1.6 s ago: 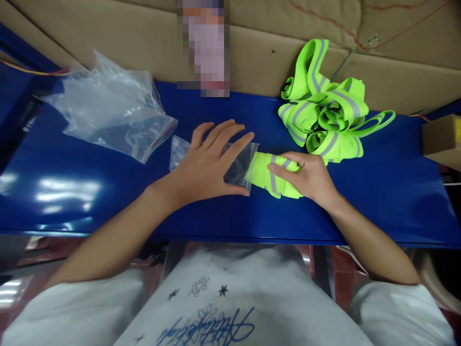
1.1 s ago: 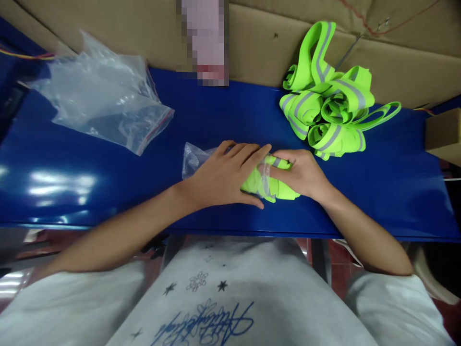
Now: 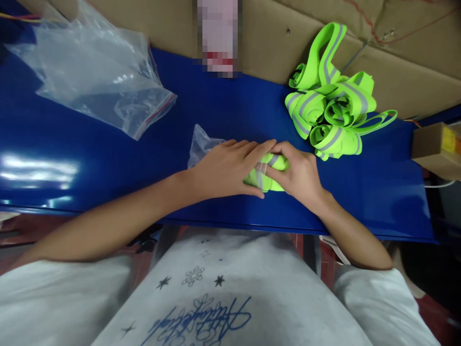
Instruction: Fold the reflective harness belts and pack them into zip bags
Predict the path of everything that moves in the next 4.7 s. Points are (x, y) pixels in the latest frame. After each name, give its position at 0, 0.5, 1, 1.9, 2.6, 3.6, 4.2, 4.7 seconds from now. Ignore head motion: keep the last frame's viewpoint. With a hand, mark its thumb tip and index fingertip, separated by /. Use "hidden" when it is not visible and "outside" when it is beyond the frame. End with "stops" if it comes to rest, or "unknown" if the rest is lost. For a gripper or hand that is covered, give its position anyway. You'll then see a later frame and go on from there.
neon reflective harness belt: (264, 173) (264, 163) (210, 152) (250, 170) (266, 169) (270, 181) (265, 192) (260, 198)
clear zip bag: (225, 161) (221, 156) (219, 157) (250, 161) (266, 162) (269, 176) (263, 186) (258, 192)
left hand: (260, 195)/(272, 142) (266, 190)/(278, 135) (275, 173)/(287, 128) (268, 136)/(266, 145) (261, 133)/(259, 136) (270, 151)/(264, 151) (266, 153)/(263, 163) (270, 162)/(263, 169)
right hand: (261, 163)/(270, 154) (265, 169)/(279, 148) (274, 168)/(248, 156) (281, 159)/(284, 162) (288, 153)/(292, 158) (282, 158)/(284, 162) (273, 161)/(273, 166) (266, 165)/(269, 169)

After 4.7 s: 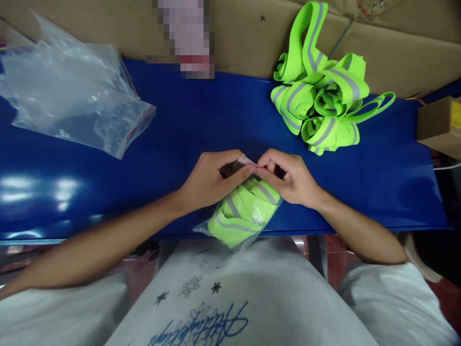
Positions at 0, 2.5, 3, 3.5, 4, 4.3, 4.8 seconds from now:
neon reflective harness belt: (243, 211) (399, 124) stops
clear zip bag: (242, 205) (399, 122) stops
clear zip bag: hidden (209, 173) (224, 160) (234, 166) (239, 159) (244, 153) (233, 140)
left hand: (256, 167)/(251, 174) (242, 170)/(242, 141) (240, 172)/(235, 153) (248, 193)/(259, 142) (250, 194)/(253, 136) (244, 185)/(245, 127) (227, 164)/(228, 117)
right hand: (253, 171)/(257, 174) (460, 86)/outside (256, 173)/(262, 173) (260, 167)/(261, 156) (260, 176)/(249, 174) (277, 162)/(257, 151) (321, 138)/(312, 125)

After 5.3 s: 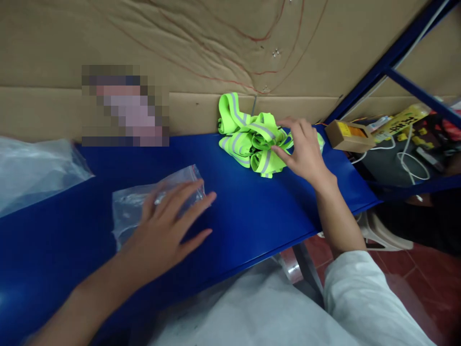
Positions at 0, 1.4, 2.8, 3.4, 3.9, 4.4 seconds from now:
neon reflective harness belt with black buckle: (272, 159) (229, 228) (229, 222) (233, 215) (260, 194) (257, 213)
left hand: (204, 224)/(215, 197) (240, 217)/(236, 203) (224, 232)/(227, 232) unknown
right hand: (276, 147)/(274, 132) (240, 195)/(233, 206) (265, 201)/(259, 178) (294, 178)/(293, 169) (285, 199)/(291, 175) (288, 211)/(299, 179)

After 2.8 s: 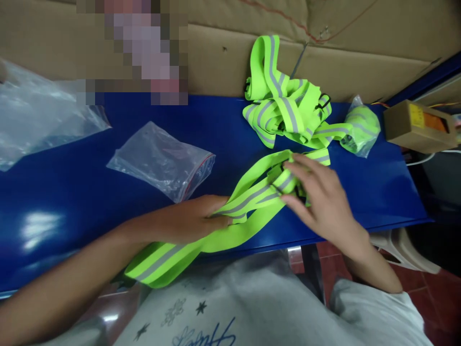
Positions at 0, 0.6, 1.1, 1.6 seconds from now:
neon reflective harness belt with black buckle: (241, 207) (246, 196) (284, 183) (277, 206)
right hand: (288, 192)/(287, 162) (329, 170)/(328, 159) (311, 193)/(326, 167) (315, 210)/(344, 174)

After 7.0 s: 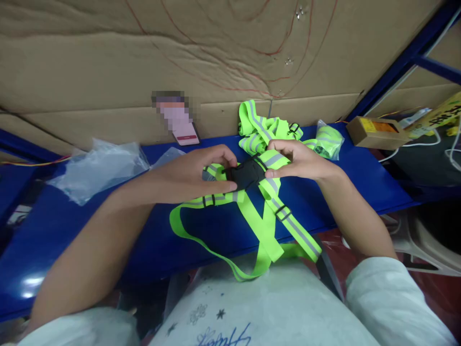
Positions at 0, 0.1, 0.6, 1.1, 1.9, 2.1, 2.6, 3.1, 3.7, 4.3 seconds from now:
neon reflective harness belt with black buckle: (251, 204) (251, 204) (246, 183) (265, 172) (261, 177) (256, 179) (257, 182) (261, 194) (275, 182) (269, 187)
left hand: (239, 185)/(235, 169) (235, 182)/(233, 170) (226, 52)/(236, 69) (280, 112)/(253, 61) (245, 97)/(249, 98) (266, 109)/(266, 105) (270, 127)/(269, 118) (291, 164)/(289, 165) (301, 179)/(302, 174) (288, 176)/(285, 183)
right hand: (261, 177)/(275, 164) (264, 181)/(275, 166) (287, 118)/(262, 131) (348, 27)/(265, 88) (281, 82)/(261, 109) (276, 81)/(257, 109) (256, 98)/(242, 114) (268, 128)/(259, 93) (290, 108)/(280, 113) (285, 120)/(271, 126)

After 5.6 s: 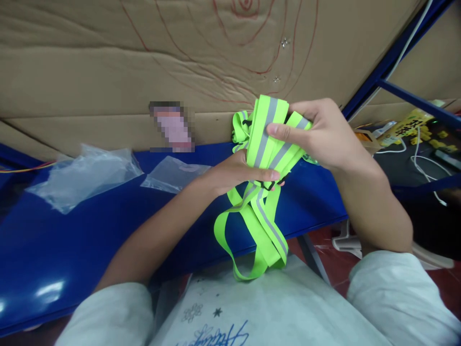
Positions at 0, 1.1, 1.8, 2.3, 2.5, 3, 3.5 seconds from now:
neon reflective harness belt with black buckle: (264, 173) (243, 182) (254, 169) (247, 169) (244, 176) (246, 184) (250, 172)
left hand: (284, 178)/(281, 170) (250, 153)/(264, 158) (275, 167)/(274, 176) (275, 155)/(262, 174) (274, 157)/(263, 173) (268, 177)/(272, 180) (265, 184)/(272, 173)
right hand: (259, 130)/(271, 137) (239, 175)/(241, 150) (271, 124)/(257, 152) (269, 126)/(259, 109) (247, 155)/(245, 116) (242, 154)/(250, 149) unknown

